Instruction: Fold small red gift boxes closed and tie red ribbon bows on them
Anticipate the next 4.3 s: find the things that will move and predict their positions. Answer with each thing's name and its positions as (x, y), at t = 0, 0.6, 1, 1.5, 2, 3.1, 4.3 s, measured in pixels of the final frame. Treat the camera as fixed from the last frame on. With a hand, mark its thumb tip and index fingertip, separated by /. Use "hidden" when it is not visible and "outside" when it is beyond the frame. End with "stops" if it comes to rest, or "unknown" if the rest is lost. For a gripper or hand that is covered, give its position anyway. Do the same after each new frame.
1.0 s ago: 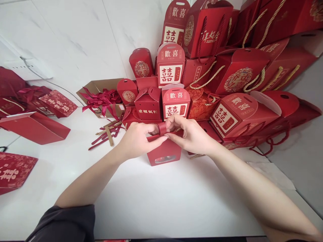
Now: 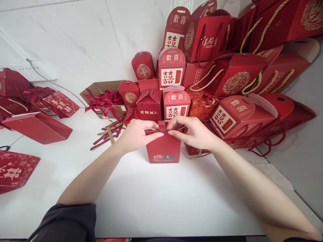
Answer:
red gift box with window: (164, 147) (165, 148) (165, 147) (166, 147) (165, 148) hidden outside
left hand: (163, 135)/(162, 131) (159, 134)/(150, 142) (168, 135)/(168, 130) (170, 137)/(165, 138) (169, 137)/(167, 137) (64, 142)/(42, 146) (42, 156)/outside
right hand: (172, 132)/(171, 132) (170, 133)/(166, 134) (173, 130)/(170, 132) (170, 126)/(172, 128) (170, 133)/(170, 135) (168, 137)/(173, 143) (169, 135)/(172, 142)

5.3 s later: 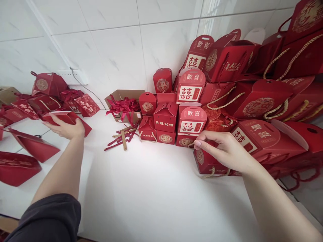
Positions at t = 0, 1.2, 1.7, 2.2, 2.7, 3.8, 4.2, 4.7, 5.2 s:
red gift box with window: (70, 122) (174, 155) (175, 159) stops
dark red handle strap: hidden hidden hidden hidden (191, 148) (190, 181) (196, 190) (215, 204) (203, 169)
left hand: (81, 119)/(53, 116) (134, 119)/(138, 117) (137, 130)/(135, 126) (133, 121)/(127, 126) (177, 148)/(183, 144) (185, 190)/(182, 187) (190, 185)/(190, 188) (195, 189)/(192, 188) (187, 160)/(195, 164)
right hand: (198, 142)/(199, 149) (190, 146)/(188, 141) (201, 145)/(199, 140) (206, 142)/(203, 138) (195, 157)/(199, 143) (199, 183)/(198, 183) (209, 198)/(207, 199) (210, 198)/(205, 196) (203, 159)/(200, 163)

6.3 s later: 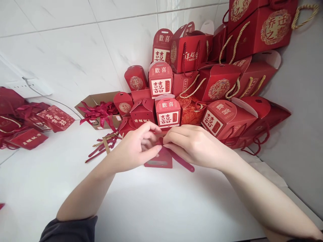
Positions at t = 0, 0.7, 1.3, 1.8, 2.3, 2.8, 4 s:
red gift box with window: (159, 157) (159, 157) (159, 157) (153, 154) (155, 158) (157, 149) (160, 153)
dark red handle strap: (181, 161) (167, 140) (191, 113) (174, 150) (158, 190) (187, 103) (175, 119)
left hand: (162, 147)/(163, 142) (159, 143)/(158, 141) (161, 137)/(160, 137) (149, 136)/(153, 140) (150, 152)/(157, 152) (145, 142)/(151, 146) (158, 141)/(161, 144)
right hand: (169, 144)/(168, 148) (179, 125)/(170, 126) (165, 141)/(166, 135) (174, 150)/(167, 154) (178, 173)/(178, 186) (173, 133)/(173, 131) (170, 137)/(168, 137)

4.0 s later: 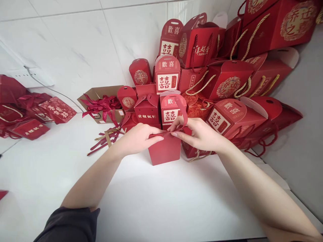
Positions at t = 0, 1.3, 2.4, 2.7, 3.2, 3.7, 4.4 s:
red gift box with window: (165, 149) (165, 151) (165, 159) (165, 159) (165, 159) (165, 160) (166, 167)
dark red handle strap: (182, 116) (167, 125) (162, 134) (161, 135) (160, 136) (157, 141) (161, 144)
left hand: (162, 137)/(164, 141) (164, 138)/(156, 141) (161, 147)/(163, 143) (161, 147)/(163, 144) (160, 147)/(161, 143) (161, 147)/(160, 144) (162, 153)/(160, 151)
right hand: (175, 134)/(174, 134) (167, 136)/(172, 134) (167, 133)/(166, 133) (168, 137)/(168, 139) (166, 137)/(167, 140) (168, 139)/(163, 144) (168, 150)/(168, 151)

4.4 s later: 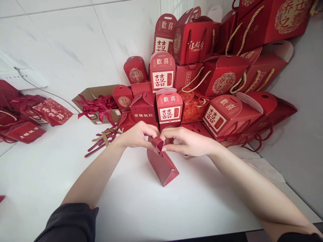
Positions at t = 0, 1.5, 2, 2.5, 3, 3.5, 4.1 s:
red gift box with window: (163, 166) (162, 143) stops
dark red handle strap: (157, 143) (162, 123) (161, 122) (162, 122) (162, 122) (162, 122) (158, 124)
left hand: (159, 152)/(157, 150) (160, 132)/(160, 133) (159, 130)/(160, 131) (159, 129)/(159, 130) (159, 130)/(158, 133) (164, 132)/(159, 133) (158, 135)/(155, 135)
right hand: (164, 149)/(165, 150) (162, 125)/(166, 129) (164, 130)/(165, 128) (166, 129)/(163, 123) (165, 128)/(162, 121) (165, 129)/(166, 123) (165, 128)/(163, 123)

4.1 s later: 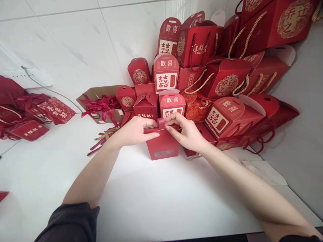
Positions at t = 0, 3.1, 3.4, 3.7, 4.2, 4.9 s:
red gift box with window: (163, 144) outside stops
red satin ribbon: hidden hidden hidden hidden (91, 104) (166, 124)
bunch of red and gold straps: (103, 138) (105, 139) (106, 134) (107, 129) (107, 126) (107, 126)
left hand: (161, 134)/(157, 135) (108, 144)/(99, 139) unknown
right hand: (168, 128)/(166, 123) (189, 135)/(191, 133) (190, 134)/(191, 133) (191, 133)/(190, 134) (195, 131)/(192, 131) (175, 124)/(165, 114)

